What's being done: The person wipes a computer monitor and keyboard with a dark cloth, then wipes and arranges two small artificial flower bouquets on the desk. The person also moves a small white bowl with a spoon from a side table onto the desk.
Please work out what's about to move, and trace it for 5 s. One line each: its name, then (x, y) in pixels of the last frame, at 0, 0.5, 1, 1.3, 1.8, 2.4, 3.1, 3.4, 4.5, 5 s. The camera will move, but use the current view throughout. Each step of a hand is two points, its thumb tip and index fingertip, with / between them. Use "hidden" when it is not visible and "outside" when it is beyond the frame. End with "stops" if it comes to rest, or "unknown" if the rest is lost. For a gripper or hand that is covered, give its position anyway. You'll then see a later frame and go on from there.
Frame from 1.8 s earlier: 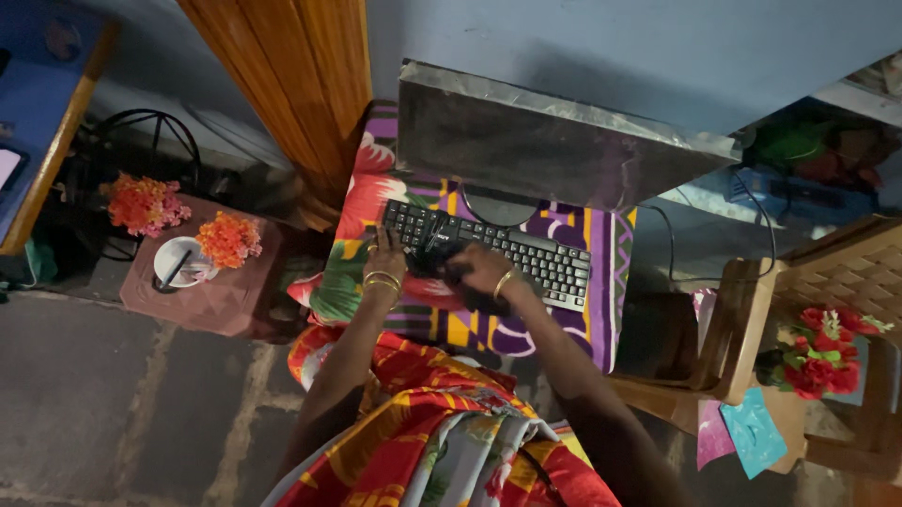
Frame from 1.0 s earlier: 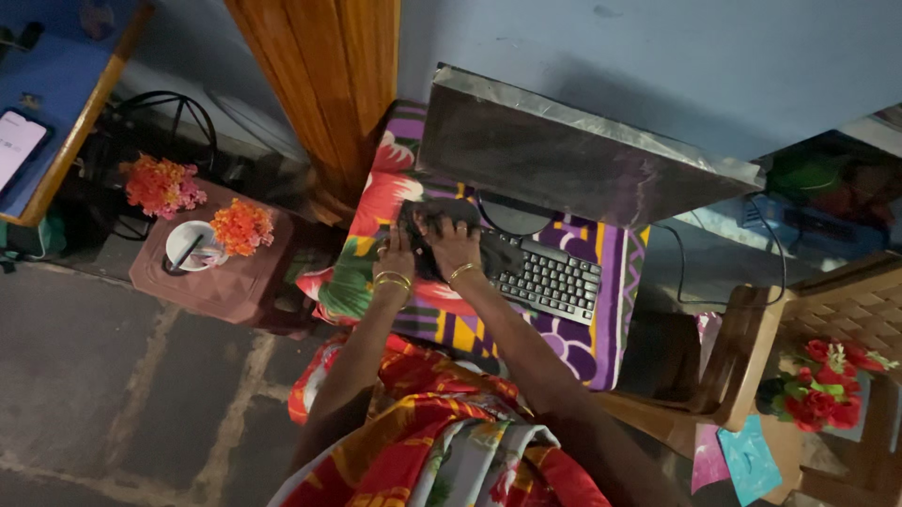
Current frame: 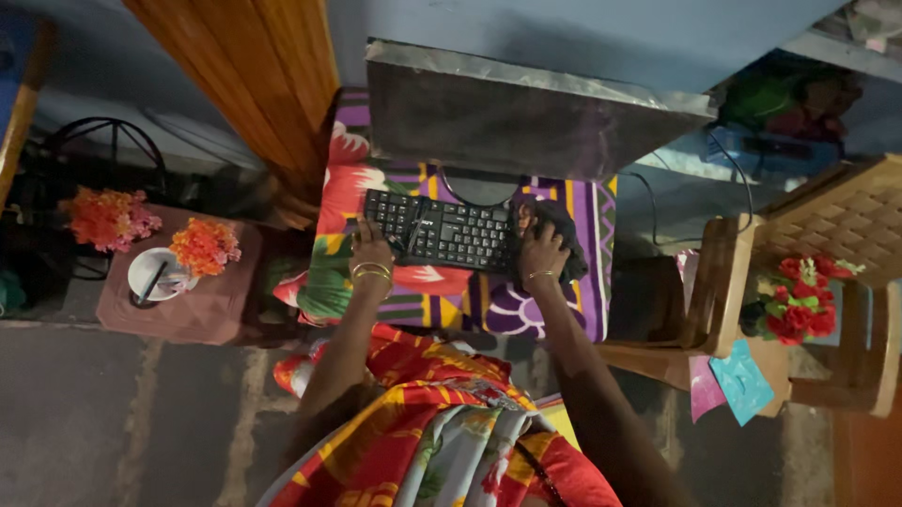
dark cleaning cloth: (550, 239) (559, 272) (542, 283) (479, 282) (447, 267) (496, 282) (554, 312) (513, 297) (515, 286) (495, 308)
left hand: (391, 258)/(367, 220) (388, 256)/(365, 216) (389, 257)/(365, 218) (388, 255)/(367, 216) (386, 259)/(367, 219) (388, 259)/(369, 218) (366, 287)/(365, 276) (447, 305)/(443, 289) (472, 320)/(465, 293) (490, 315)/(495, 278)
right hand: (531, 246)/(536, 219) (540, 268)/(561, 250) (514, 290)/(535, 262) (453, 295)/(459, 262) (430, 289)/(424, 276) (497, 285)/(489, 273) (572, 300)/(570, 287) (551, 282)/(534, 277) (557, 277)/(546, 266) (497, 347)/(514, 278)

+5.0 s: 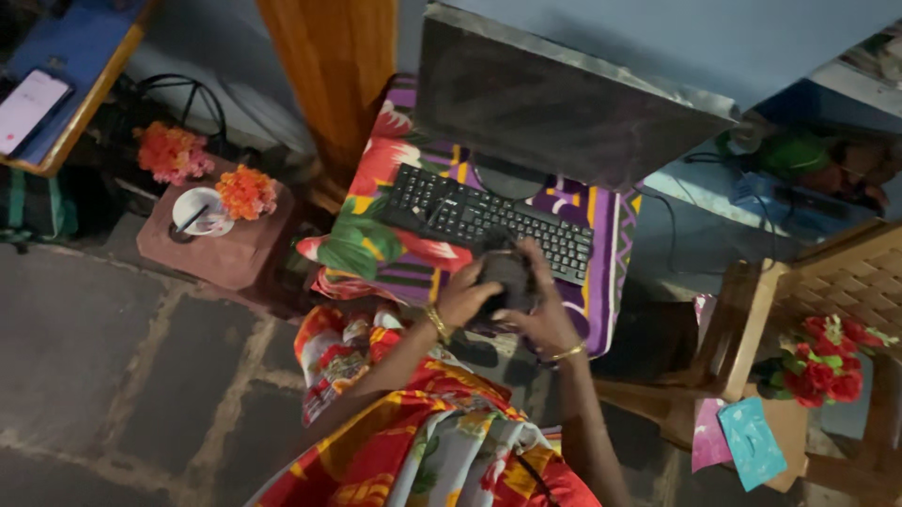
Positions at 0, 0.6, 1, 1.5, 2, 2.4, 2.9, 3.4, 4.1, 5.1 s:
dark cleaning cloth: (505, 279) (458, 276) (431, 265) (408, 277) (407, 269) (429, 282) (458, 297) (476, 334) (476, 331) (518, 287)
orange and pink artificial bouquet in black pot: (247, 193) (247, 193) (247, 193) (258, 203) (261, 205) (264, 172) (409, 209) (534, 275) (516, 245) (517, 189)
left hand: (499, 286)/(510, 253) (351, 246)/(347, 236) (256, 204)/(231, 194) (277, 216)/(250, 200) (253, 198)/(242, 196) (254, 163)/(249, 157) (410, 183)/(408, 172) (555, 248)/(555, 229) (499, 299)/(488, 204) (490, 245)/(499, 232)
right hand: (500, 315)/(528, 248) (462, 275)/(487, 241) (434, 266)/(456, 237) (416, 272)/(435, 243) (418, 269)/(437, 233) (449, 266)/(468, 232) (482, 269)/(488, 252) (520, 280)/(508, 269) (511, 278)/(496, 278) (546, 272)/(556, 246)

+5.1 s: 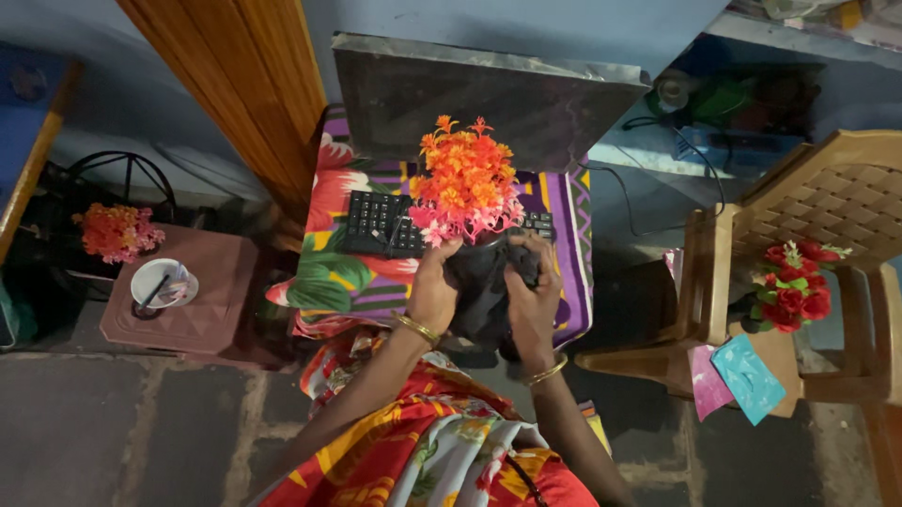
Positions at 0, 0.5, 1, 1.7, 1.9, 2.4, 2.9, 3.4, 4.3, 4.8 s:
orange and pink artificial bouquet in black pot: (467, 197) (488, 180) (485, 180) (478, 192) (475, 195) (485, 186) (488, 185) (496, 183) (491, 180) (494, 174)
left hand: (453, 255)/(459, 241) (456, 229)/(448, 193) (478, 246)/(442, 192) (496, 270)/(481, 220) (470, 264)/(471, 222) (482, 255)/(449, 194) (483, 256)/(453, 197) (486, 252)/(474, 202) (475, 244)/(450, 195) (477, 234)/(463, 189)
right hand: (508, 268)/(511, 242) (514, 265)/(526, 235) (491, 281)/(497, 258) (504, 265)/(523, 237) (515, 268)/(530, 241) (495, 287)/(508, 259) (498, 286)/(510, 258) (522, 273)/(537, 244) (493, 284)/(498, 256) (488, 276)/(510, 256)

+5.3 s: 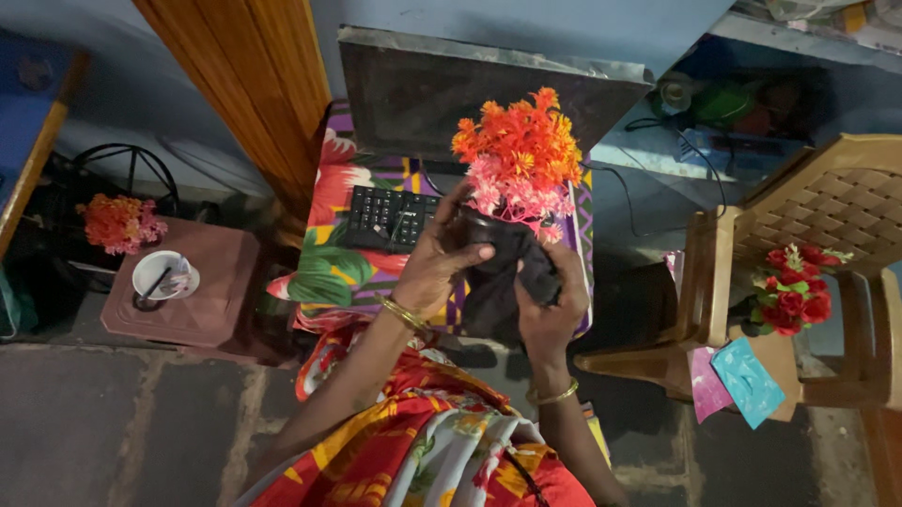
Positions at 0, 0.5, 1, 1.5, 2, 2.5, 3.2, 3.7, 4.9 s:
dark cleaning cloth: (507, 293) (498, 302) (500, 298) (508, 317) (510, 294) (518, 297) (498, 301) (601, 293) (472, 299)
orange and pink artificial bouquet in black pot: (514, 177) (518, 184) (514, 188) (530, 215) (498, 175) (493, 150) (497, 139) (511, 220) (443, 231)
left hand: (493, 256)/(473, 179) (495, 265)/(467, 182) (491, 267)/(474, 204) (507, 293)/(504, 242) (487, 268)/(478, 209) (513, 226)/(507, 182) (517, 241)/(487, 190) (499, 263)/(470, 191) (388, 260)/(411, 212)
right hand: (520, 264)/(543, 244) (521, 261)/(534, 246) (514, 282)/(524, 254) (548, 261)/(560, 238) (543, 253)/(560, 228) (513, 280)/(535, 271) (489, 287)/(502, 265) (633, 278)/(648, 248) (470, 286)/(488, 253)

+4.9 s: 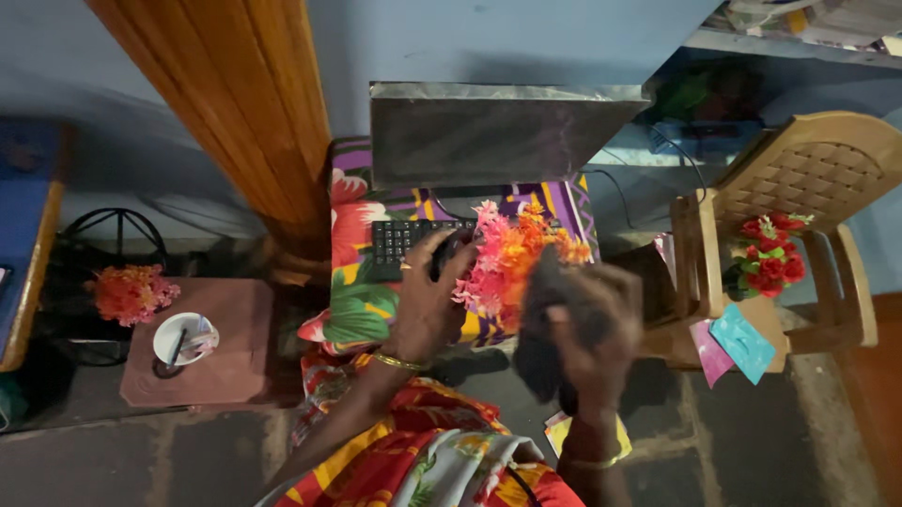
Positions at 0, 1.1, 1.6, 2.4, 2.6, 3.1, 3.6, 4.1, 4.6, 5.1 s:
dark cleaning cloth: (557, 324) (522, 334) (546, 310) (552, 335) (520, 337) (511, 351) (553, 312) (542, 327) (516, 369) (492, 377)
orange and pink artificial bouquet in black pot: (500, 261) (475, 262) (481, 281) (466, 270) (460, 272) (443, 246) (464, 284) (445, 298) (441, 306) (447, 298)
left hand: (447, 293)/(475, 249) (431, 286)/(452, 252) (440, 299)/(462, 267) (445, 324)/(442, 282) (447, 325)/(442, 270) (425, 320)/(420, 269) (426, 344)/(443, 297) (406, 328)/(429, 306) (397, 314)/(418, 309) (403, 343)/(426, 301)
right hand: (549, 311)/(567, 281) (515, 333)/(507, 296) (551, 305)/(553, 252) (560, 319)/(571, 276) (516, 329)/(522, 289) (506, 347)/(504, 312) (559, 291)/(579, 266) (546, 328)/(548, 283) (510, 332)/(507, 304) (491, 338)/(504, 296)

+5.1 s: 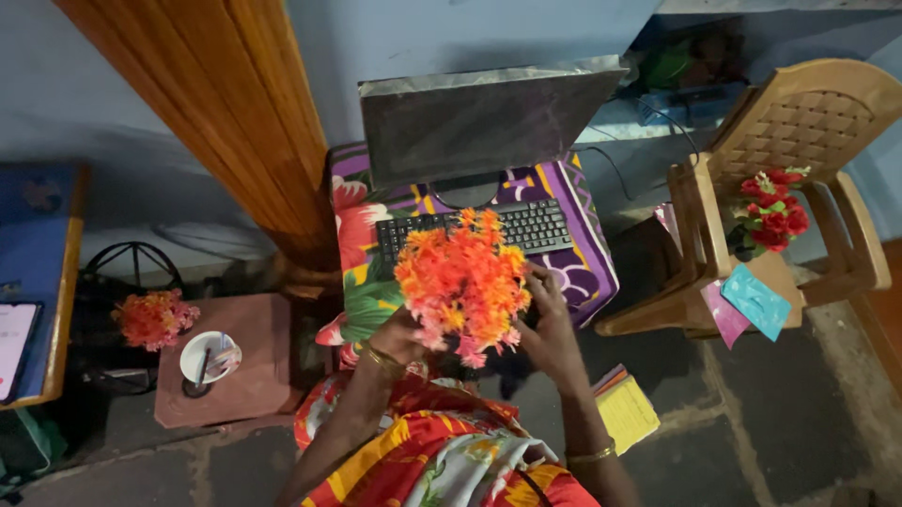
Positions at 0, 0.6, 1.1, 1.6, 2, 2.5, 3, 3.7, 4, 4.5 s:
dark cleaning cloth: (513, 352) hidden hidden (440, 259) stops
orange and pink artificial bouquet in black pot: (461, 286) (476, 264) (478, 232) (540, 215) (572, 195) (578, 173) (569, 174) (569, 173) (565, 177) (578, 161)
left hand: (423, 333)/(440, 292) (456, 312)/(448, 269) (467, 283)/(453, 250) (528, 247)/(522, 220) (555, 215)/(557, 199) (556, 195)/(552, 159) (551, 197)/(546, 168) (572, 180)/(555, 167) (555, 171)/(527, 169) (483, 197)/(454, 186)
right hand: (508, 318)/(516, 275) (465, 283)/(467, 270) (469, 272)/(466, 265) (577, 223)/(566, 215) (594, 204)/(586, 188) (595, 177)/(587, 164) (582, 174)/(577, 161) (582, 173)/(576, 162) (585, 175)/(581, 161) (598, 220)/(610, 197)

